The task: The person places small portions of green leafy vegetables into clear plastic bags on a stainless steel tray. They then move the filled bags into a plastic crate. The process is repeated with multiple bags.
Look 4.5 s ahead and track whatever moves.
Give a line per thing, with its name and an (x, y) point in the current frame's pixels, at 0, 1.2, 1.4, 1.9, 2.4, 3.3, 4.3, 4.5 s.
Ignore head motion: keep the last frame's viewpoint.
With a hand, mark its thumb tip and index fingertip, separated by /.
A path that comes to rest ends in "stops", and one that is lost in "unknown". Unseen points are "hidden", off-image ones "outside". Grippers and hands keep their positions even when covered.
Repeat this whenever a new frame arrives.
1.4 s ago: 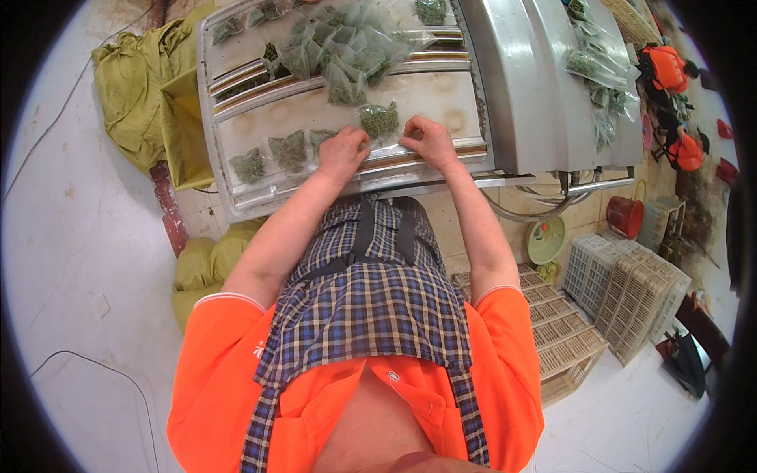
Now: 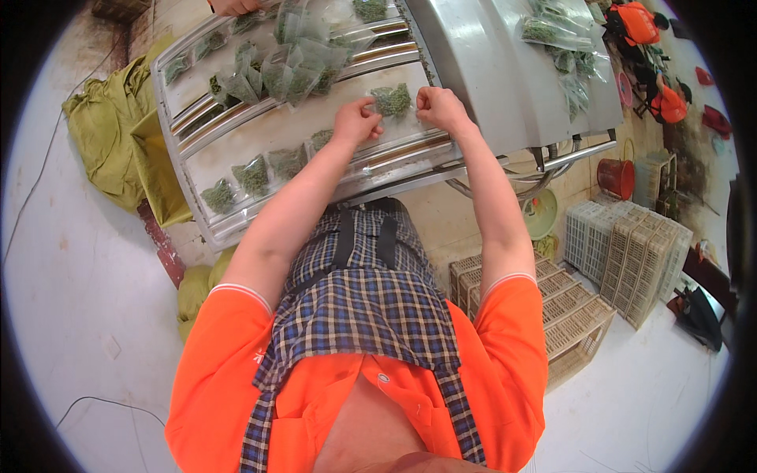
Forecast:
clear bag of greens: (392, 102) (416, 110) stops
clear bag of greens: hidden (327, 71) (351, 97) (365, 112) (372, 127) (378, 129) stops
clear bag of greens: hidden hidden hidden hidden hidden (362, 62) (388, 97) (396, 87)
left hand: (380, 118)/(375, 103) (309, 85)/(312, 87) (326, 98)/(329, 100) (351, 141)/(348, 126) (359, 154)/(353, 140) (338, 58)/(337, 49) (343, 73)/(354, 56) (343, 76)/(355, 58)
right hand: (422, 113)/(423, 109) (358, 86)/(356, 81) (378, 101)/(374, 96) (394, 126)/(397, 122) (400, 138)/(403, 134) (385, 70)/(380, 71) (406, 74)/(408, 78) (415, 62)/(419, 68)

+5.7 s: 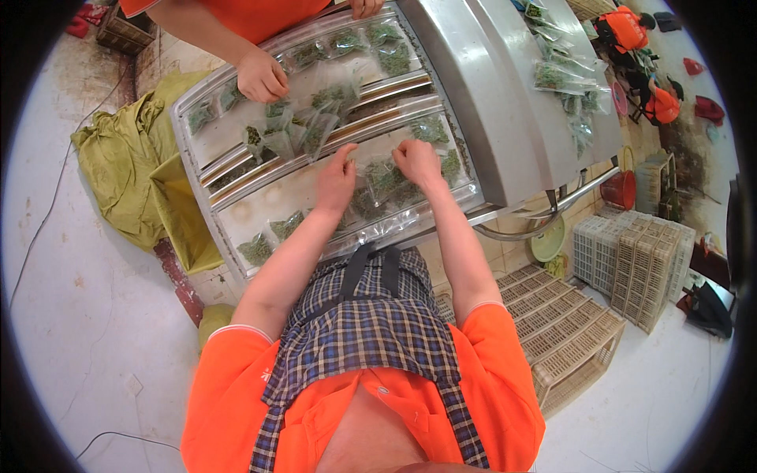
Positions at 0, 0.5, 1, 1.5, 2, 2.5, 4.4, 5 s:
clear bag of greens: (382, 176) (389, 153) (391, 146) stops
clear bag of greens: hidden hidden (314, 134) (333, 176) (347, 173) hidden hidden (344, 166)
clear bag of greens: hidden hidden hidden (286, 137) (286, 137) (293, 133) (311, 188) (304, 183)
clear bag of greens: hidden hidden hidden (257, 141) (257, 141) (257, 141) (285, 216) (264, 224)
left hand: (351, 163)/(352, 153) (330, 178)/(332, 172) (309, 168)/(311, 160) (313, 171)/(316, 168) (303, 168)/(296, 168) (299, 144)/(290, 144) (280, 186)/(279, 192) (236, 210)/(240, 210)
right hand: (396, 151)/(399, 153) (405, 129)/(408, 132) (333, 139)/(342, 136) (353, 177)/(354, 176) (359, 147)/(366, 149) (310, 136)/(318, 134) (323, 162)/(327, 161) (274, 203)/(276, 202)

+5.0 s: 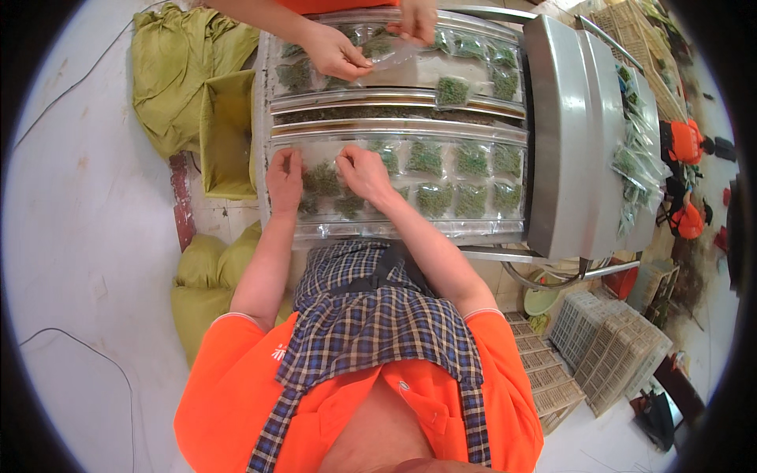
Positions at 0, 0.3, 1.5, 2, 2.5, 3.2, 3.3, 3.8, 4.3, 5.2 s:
clear bag of greens: (321, 180) (307, 174) (296, 160) stops
clear bag of greens: hidden hidden (631, 165) (565, 132) (460, 131) (343, 191) (340, 185) (340, 172) (335, 155) (356, 162)
clear bag of greens: hidden hidden (629, 161) (564, 106) (465, 111) (457, 120) stops
left hand: (296, 153)/(298, 155) (284, 154)/(275, 157) (265, 150)/(263, 145) (306, 154)/(306, 149) (324, 161)/(323, 153) (329, 184)/(329, 179) (323, 175)/(324, 171) (316, 157)/(315, 151) (299, 131)/(298, 122) (325, 140)/(332, 132)
right hand: (340, 162)/(340, 162) (328, 153)/(331, 164) (640, 173)/(643, 176) (584, 127)/(585, 127) (468, 139)/(484, 125) (365, 181)/(367, 160) (362, 173)/(362, 163) (359, 146)/(367, 144) (359, 137)/(362, 148) (404, 123)/(409, 124)

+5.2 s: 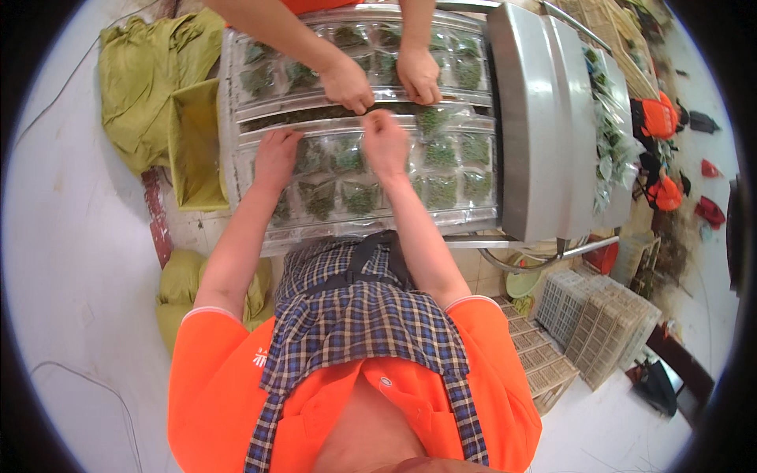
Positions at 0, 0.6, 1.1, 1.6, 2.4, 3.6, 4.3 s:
clear bag of greens: (431, 119) (443, 190) (590, 186) (619, 146) (616, 149) hidden hidden
left hand: (294, 145)/(301, 135) (297, 167)/(299, 157) (455, 186)/(460, 181) (433, 250)/(435, 244) (366, 233)/(363, 230) (348, 278)/(353, 281) (357, 260)/(359, 261)
right hand: (373, 122)/(378, 123) (466, 185)/(470, 184) (610, 201)/(608, 201) (622, 176)/(621, 174) (589, 215)/(588, 231) (601, 208)/(600, 224) (596, 210)/(597, 222)

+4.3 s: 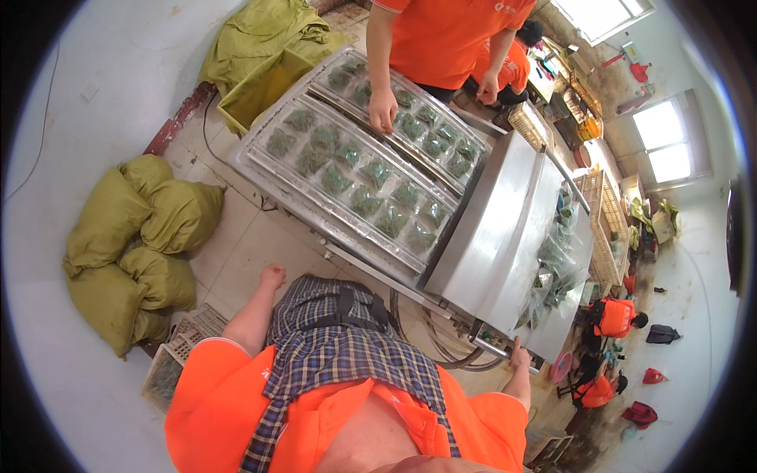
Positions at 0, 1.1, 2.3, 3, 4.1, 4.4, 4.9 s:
stainless steel vacuum sealer lid: (520, 242) (532, 210) (372, 139) (390, 156) (441, 176) stops
bunch of vacuum-sealed bags of greens: hidden hidden (504, 305) (504, 305) (536, 320) (547, 325) hidden
left hand: (280, 269)/(281, 272) (258, 274)/(259, 276) (329, 203)/(329, 187) (346, 208)/(346, 196) (513, 321)/(521, 296) (536, 329)/(542, 314) (501, 260)/(502, 240)
right hand: (517, 336)/(514, 354) (537, 331)/(529, 356) (320, 249)/(333, 247) (325, 267)/(330, 246) (525, 324)/(540, 321) (540, 332)/(541, 334) (531, 297)/(551, 303)

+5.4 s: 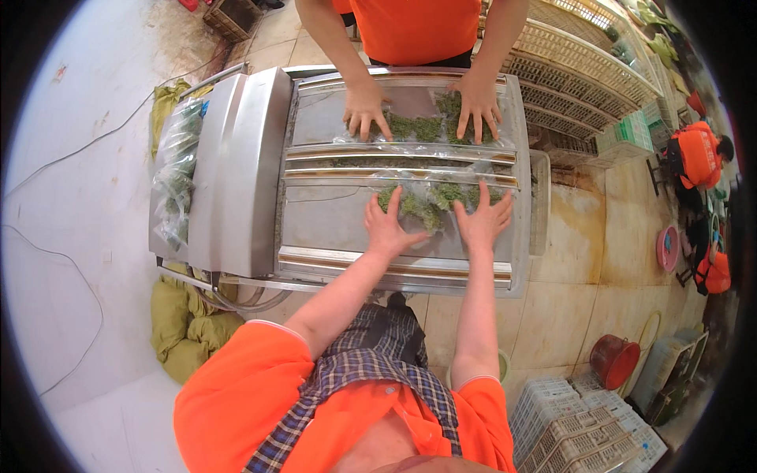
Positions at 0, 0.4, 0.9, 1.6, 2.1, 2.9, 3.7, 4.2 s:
bunch of vacuum-sealed bags of greens: (435, 201) (455, 222) (529, 229) hidden hidden hidden hidden hidden
left hand: (423, 234)/(396, 187) (451, 250)/(437, 207) (521, 254)/(529, 206) (404, 251)/(406, 234) (406, 253)/(408, 238) (349, 243)/(352, 234) (458, 216)/(462, 193) (452, 224)/(456, 201)
right hand: (457, 203)/(484, 182) (477, 224)/(490, 215) (559, 238)/(545, 228) (493, 202)/(526, 190) (523, 223)/(551, 216) (434, 225)/(448, 211) (575, 82)/(574, 89) (580, 31)/(575, 45)

